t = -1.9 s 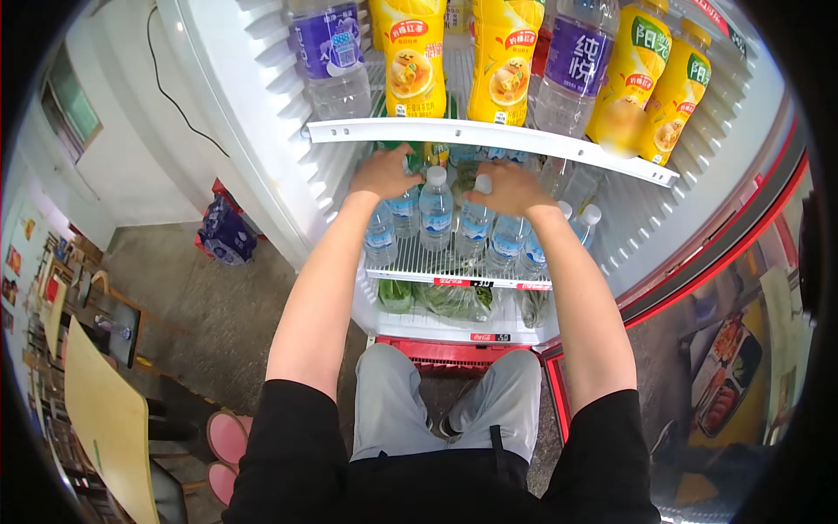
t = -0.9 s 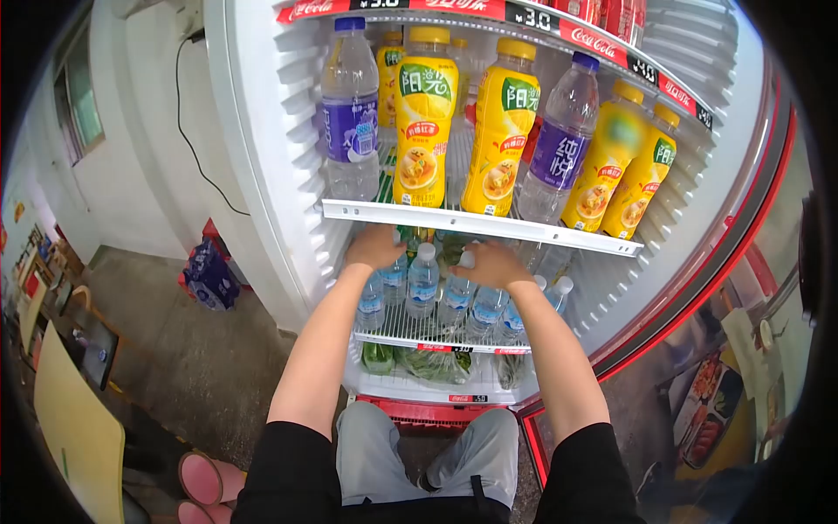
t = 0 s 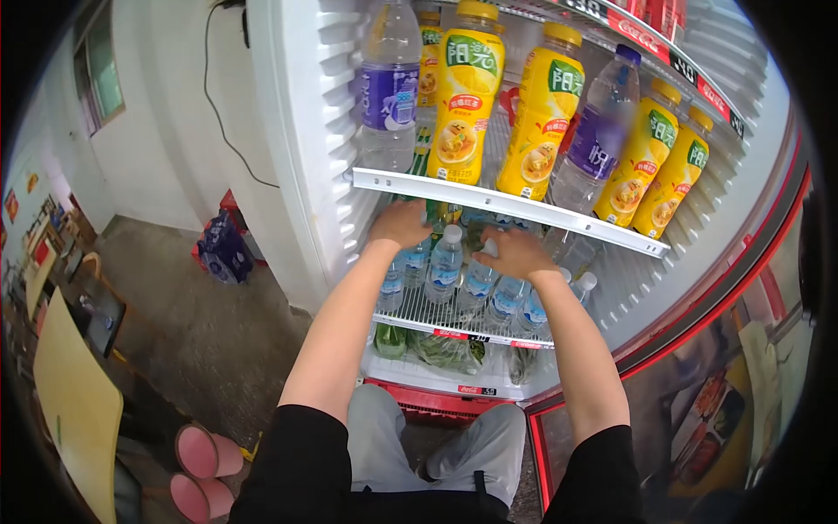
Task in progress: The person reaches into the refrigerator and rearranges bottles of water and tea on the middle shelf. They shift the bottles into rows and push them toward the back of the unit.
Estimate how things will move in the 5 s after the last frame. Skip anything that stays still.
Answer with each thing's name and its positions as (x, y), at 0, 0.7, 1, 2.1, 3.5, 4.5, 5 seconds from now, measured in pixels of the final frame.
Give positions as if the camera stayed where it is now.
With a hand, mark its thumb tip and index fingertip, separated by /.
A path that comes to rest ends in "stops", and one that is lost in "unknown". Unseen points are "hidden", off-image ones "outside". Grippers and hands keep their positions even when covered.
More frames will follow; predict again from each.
small water bottle with blue label: (415, 259) (416, 266) (420, 277) (426, 283) (425, 274) stops
small water bottle with blue label: (444, 265) (444, 265) (444, 265) (457, 278) (441, 245) stops
small water bottle with blue label: (478, 278) (476, 280) (478, 282) (480, 279) (471, 270) (461, 267) (461, 267)
small water bottle with blue label: (505, 299) (505, 299) (505, 299) (505, 299) (505, 299) (480, 292) (480, 291)
left hand: (428, 229)/(421, 206) (433, 240)/(422, 228) (440, 252)/(428, 246) (466, 265)/(460, 249) (443, 258)/(421, 234) (438, 257)/(417, 235) (439, 255)/(417, 229)
right hand: (475, 258)/(490, 241) (474, 253)/(453, 225) (472, 253)/(466, 225) (480, 258)/(487, 244) (472, 252)/(480, 236) (478, 267)/(497, 254) (503, 250)/(516, 236)

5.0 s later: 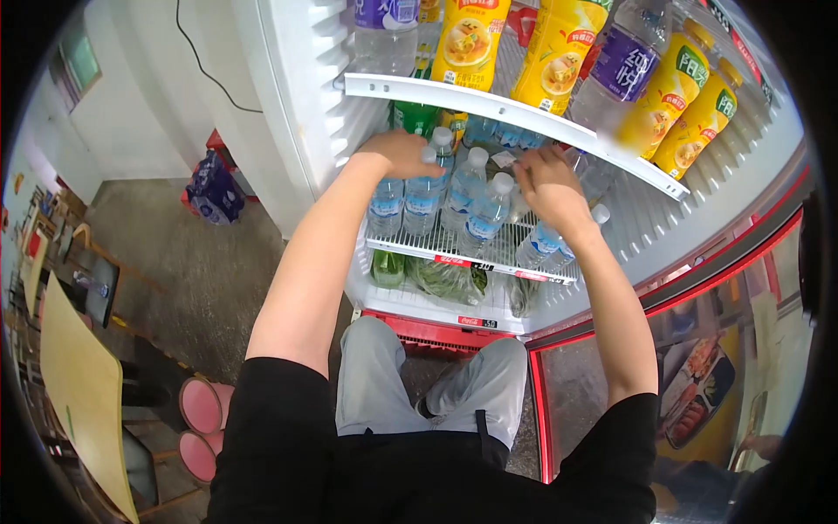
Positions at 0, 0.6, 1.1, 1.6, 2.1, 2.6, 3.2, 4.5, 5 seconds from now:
small water bottle with blue label: (486, 215) (486, 215) (486, 215) (486, 215) (486, 215) (486, 215) (483, 221) (508, 225) (452, 245)
small water bottle with blue label: (542, 241) (537, 222) (532, 203) (532, 203) (532, 203) (532, 203) (532, 203) (543, 207) (555, 181)
small water bottle with blue label: (576, 240) (576, 240) (572, 236) (572, 229) (568, 214) (572, 205) (584, 189) stops
left hand: (442, 174)/(416, 147) (441, 174)/(413, 145) (439, 174)/(412, 151) (444, 174)/(415, 152) (442, 175)/(416, 153) (457, 151)/(431, 146) (454, 149)/(454, 118) (454, 145)/(450, 128) (447, 146)/(440, 132)
right hand: (513, 172)/(528, 157) (543, 189)/(559, 188) (566, 177)/(574, 164) (584, 200)/(601, 198) (577, 185)/(594, 184) (566, 167)/(579, 163) (465, 152)/(474, 135) (499, 157)/(520, 141) (448, 223)/(480, 171)

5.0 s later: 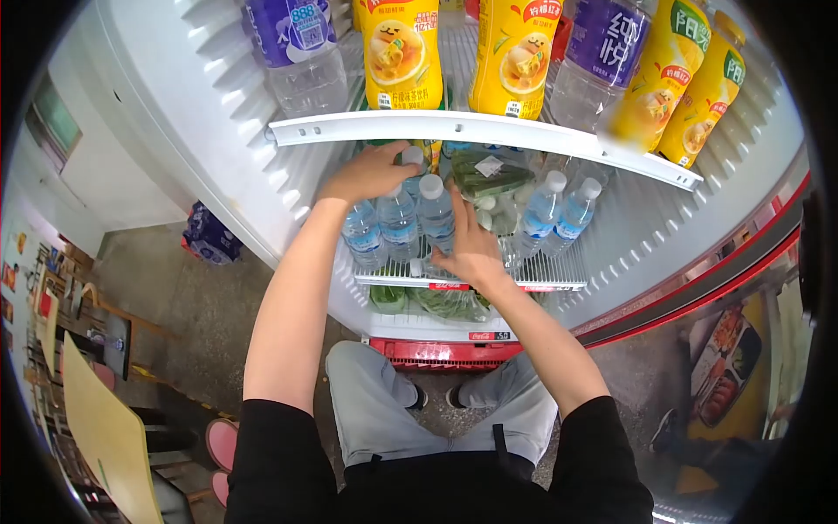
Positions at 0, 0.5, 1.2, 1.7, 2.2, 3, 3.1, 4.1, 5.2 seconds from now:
small water bottle with blue label: (412, 181) (414, 182) (416, 188) (416, 188) (415, 184) (416, 188) (415, 188) (430, 200) (434, 205)
small water bottle with blue label: (436, 215) (436, 215) (436, 215) (436, 215) (436, 215) (483, 222) (488, 221) stops
small water bottle with blue label: (445, 270) (451, 267) (527, 264) (576, 237) (537, 234) (557, 240) stops
left hand: (418, 168)/(410, 151) (423, 169)/(413, 150) (443, 189)/(437, 166) (440, 181)/(428, 164) (428, 158)/(427, 143) (419, 175)/(419, 149) (420, 175)/(419, 149) (426, 183)/(433, 163) (443, 179)/(428, 158)
right hand: (435, 250)/(461, 188) (434, 277)/(467, 209) (500, 253)/(532, 227) (552, 226)/(592, 221) (508, 218)/(517, 212) (478, 194)/(494, 169) (485, 194)/(499, 169) (508, 187)/(517, 184) (511, 182)/(525, 184)

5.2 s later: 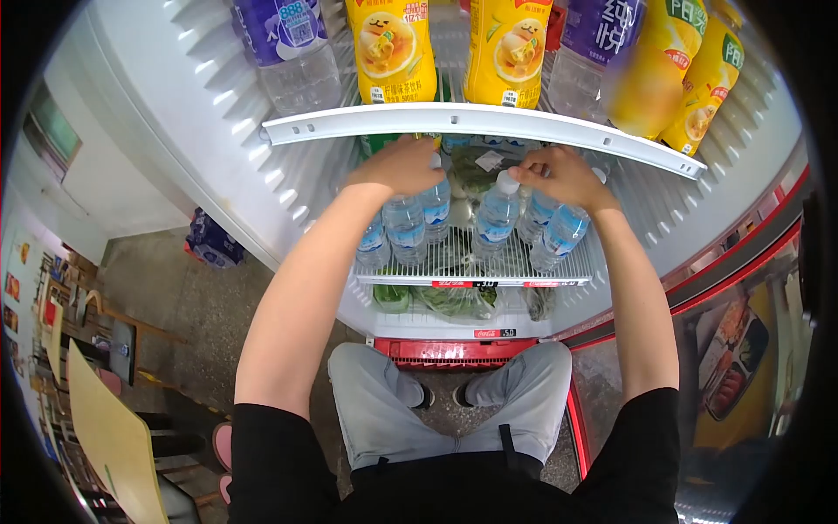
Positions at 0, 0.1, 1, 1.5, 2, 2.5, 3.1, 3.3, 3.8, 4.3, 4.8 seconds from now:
small water bottle with blue label: (435, 202) (435, 204) (445, 216) (455, 216) stops
left hand: (443, 174)/(427, 154) (449, 174)/(431, 156) (460, 198)/(449, 182) (471, 207)/(461, 178) (455, 177)/(423, 176) (424, 197)/(401, 189) (419, 175)/(405, 186) (426, 167)/(408, 190) (428, 169)/(394, 202) (437, 180)/(406, 195) (432, 163)/(393, 196)
right hand: (511, 175)/(526, 177) (512, 175)/(527, 177) (511, 183)/(526, 173) (510, 195)/(528, 173) (511, 189)/(529, 175) stops

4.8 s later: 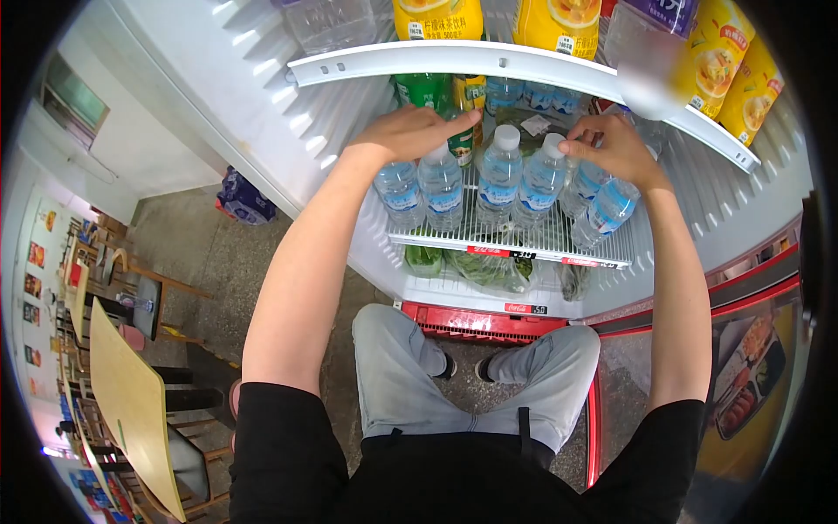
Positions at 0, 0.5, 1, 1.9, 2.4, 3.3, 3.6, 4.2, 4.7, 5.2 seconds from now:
small water bottle with blue label: (499, 176) (499, 176) (499, 176) (499, 176) (499, 176) (494, 186) (491, 190) (495, 192) (491, 192) (482, 199)
left hand: (476, 118)/(431, 151) (457, 97)/(420, 139) (459, 104)/(419, 150) (468, 160)/(452, 166) (548, 132)/(510, 135) (526, 168)/(504, 154) (512, 166)/(503, 160) (519, 184)/(510, 174) (512, 179)/(507, 167) (508, 173)/(498, 169)

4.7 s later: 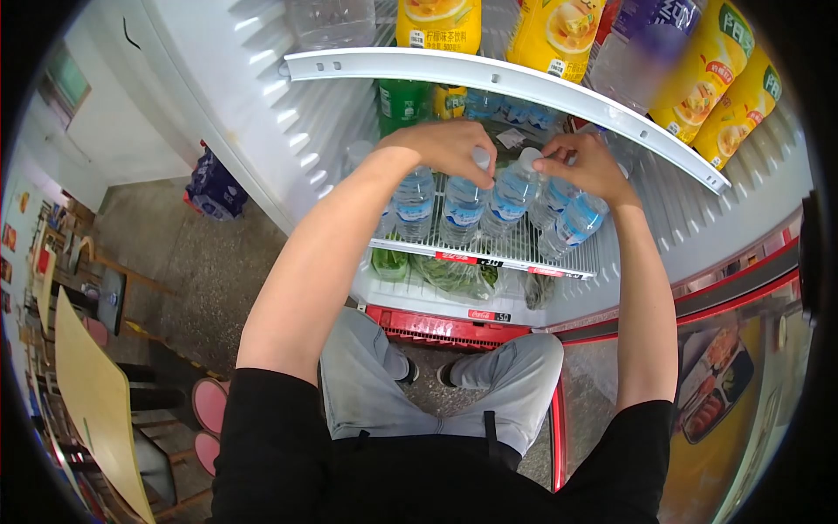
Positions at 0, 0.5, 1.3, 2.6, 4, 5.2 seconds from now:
small water bottle with blue label: (512, 193) (513, 192) (517, 193) (514, 208) (510, 209) (500, 209)
left hand: (487, 189)/(482, 177) (483, 183)/(473, 178) (517, 156)/(467, 172) (536, 203)/(528, 186) (528, 202)/(519, 184) (519, 195)/(514, 180)
right hand: (534, 167)/(551, 158) (535, 168)/(550, 160) (544, 139)/(548, 150) (547, 135)/(550, 145) (562, 153)/(568, 152) (558, 160)/(565, 142)

